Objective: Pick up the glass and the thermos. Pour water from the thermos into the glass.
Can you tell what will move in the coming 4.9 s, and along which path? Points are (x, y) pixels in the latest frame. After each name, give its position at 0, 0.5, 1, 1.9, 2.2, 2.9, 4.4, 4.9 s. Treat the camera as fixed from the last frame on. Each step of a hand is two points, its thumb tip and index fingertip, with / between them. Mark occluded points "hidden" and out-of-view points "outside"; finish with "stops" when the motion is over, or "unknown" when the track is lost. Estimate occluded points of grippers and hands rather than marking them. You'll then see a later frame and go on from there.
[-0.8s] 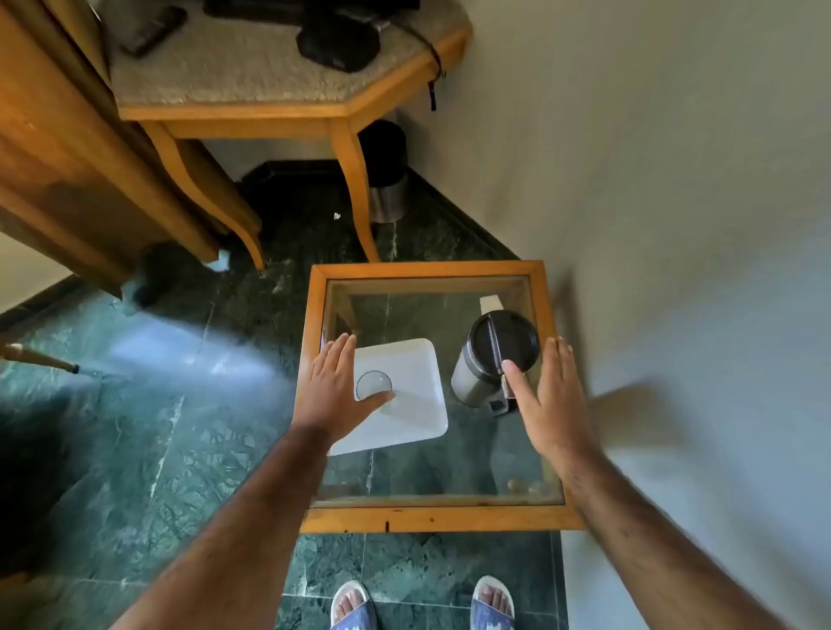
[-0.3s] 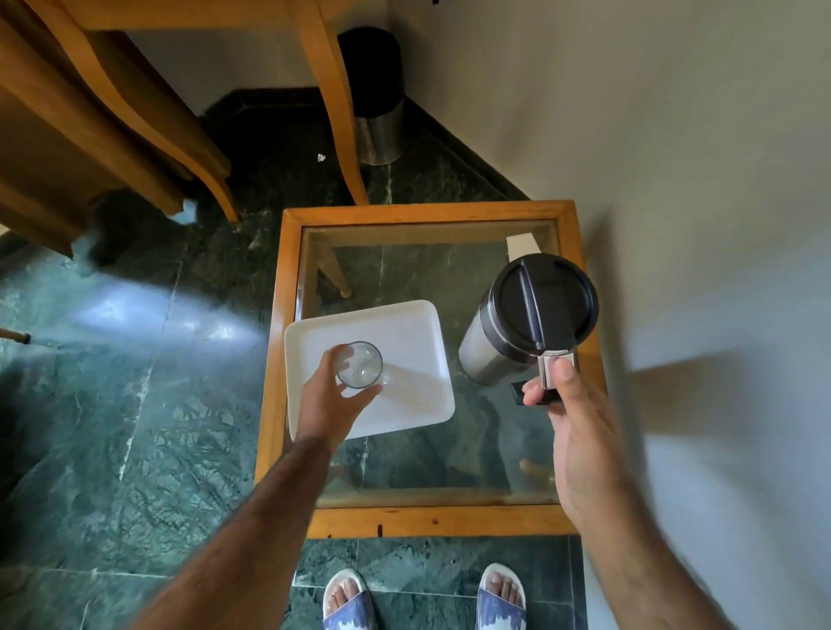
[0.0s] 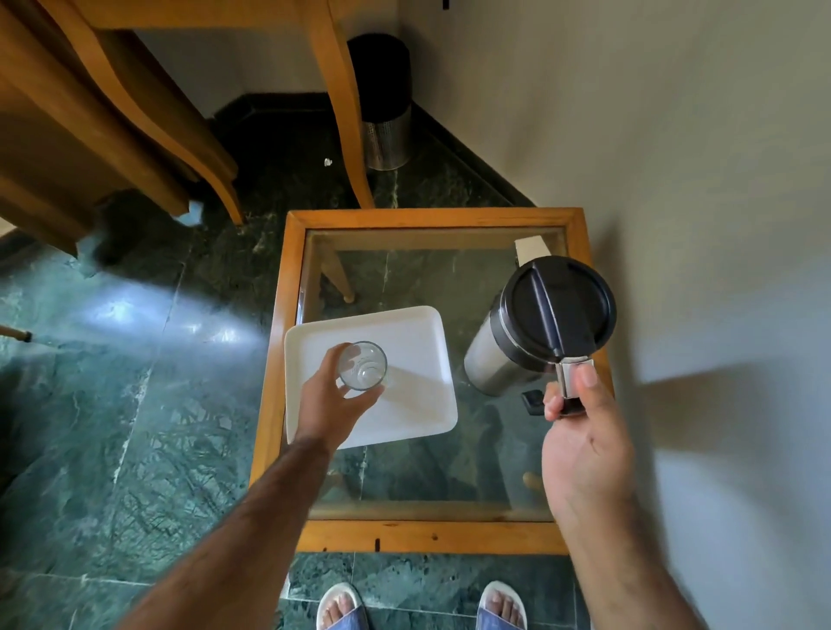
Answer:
clear drinking glass: (362, 368) (355, 331) hidden hidden hidden hidden hidden hidden
steel thermos with black lid: (536, 327) (579, 294) hidden hidden hidden hidden hidden hidden
left hand: (385, 389)/(358, 350) (395, 365)/(361, 307) unknown
right hand: (581, 368)/(558, 387) (692, 307)/(680, 314) unknown

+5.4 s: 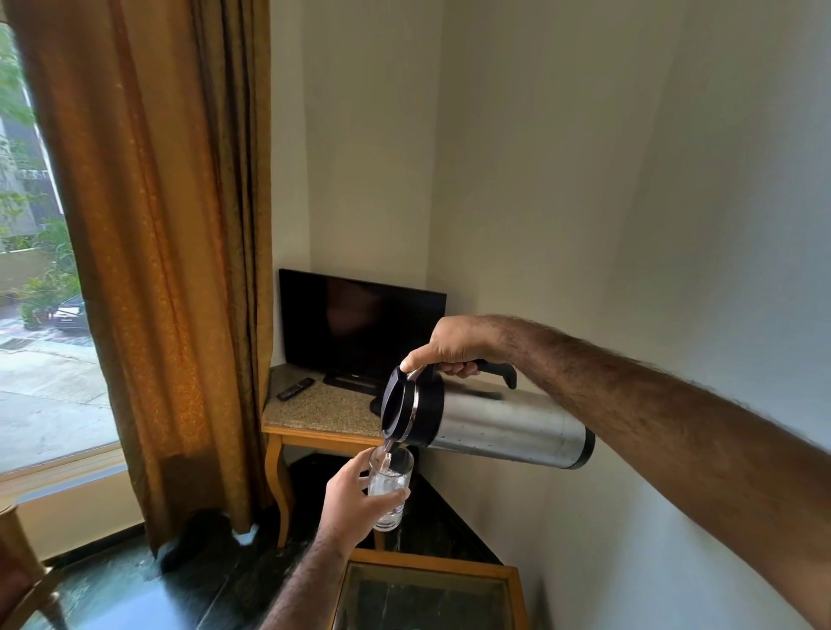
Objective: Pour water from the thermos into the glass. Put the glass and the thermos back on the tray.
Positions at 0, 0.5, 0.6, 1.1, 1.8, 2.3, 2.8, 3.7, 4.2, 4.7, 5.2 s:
clear drinking glass: (390, 487) (387, 491) (385, 490) (383, 492) (382, 492) (380, 495) (381, 494) (377, 489) (387, 543) (386, 611) outside
steel thermos with black lid: (487, 420) (487, 423) (487, 425) (481, 427) (482, 428) (482, 432) (479, 438) (461, 481) (480, 520) (479, 576) (472, 614)
left hand: (409, 496)/(387, 450) (407, 500)/(385, 457) (406, 499)/(384, 456) (404, 503)/(382, 457) (401, 504)/(381, 458) (401, 506)/(381, 460) (401, 505)/(381, 461) (397, 504)/(375, 465) (407, 562)/(385, 527) outside/(388, 600) outside
right hand: (402, 366)/(418, 383) (401, 367)/(416, 383) (401, 370)/(419, 386) (394, 371)/(421, 385) (394, 370)/(418, 387) (394, 373)/(423, 389) (402, 374)/(434, 388) (492, 419)/(490, 437) (511, 511)/(500, 519) (503, 592)/(493, 583) outside

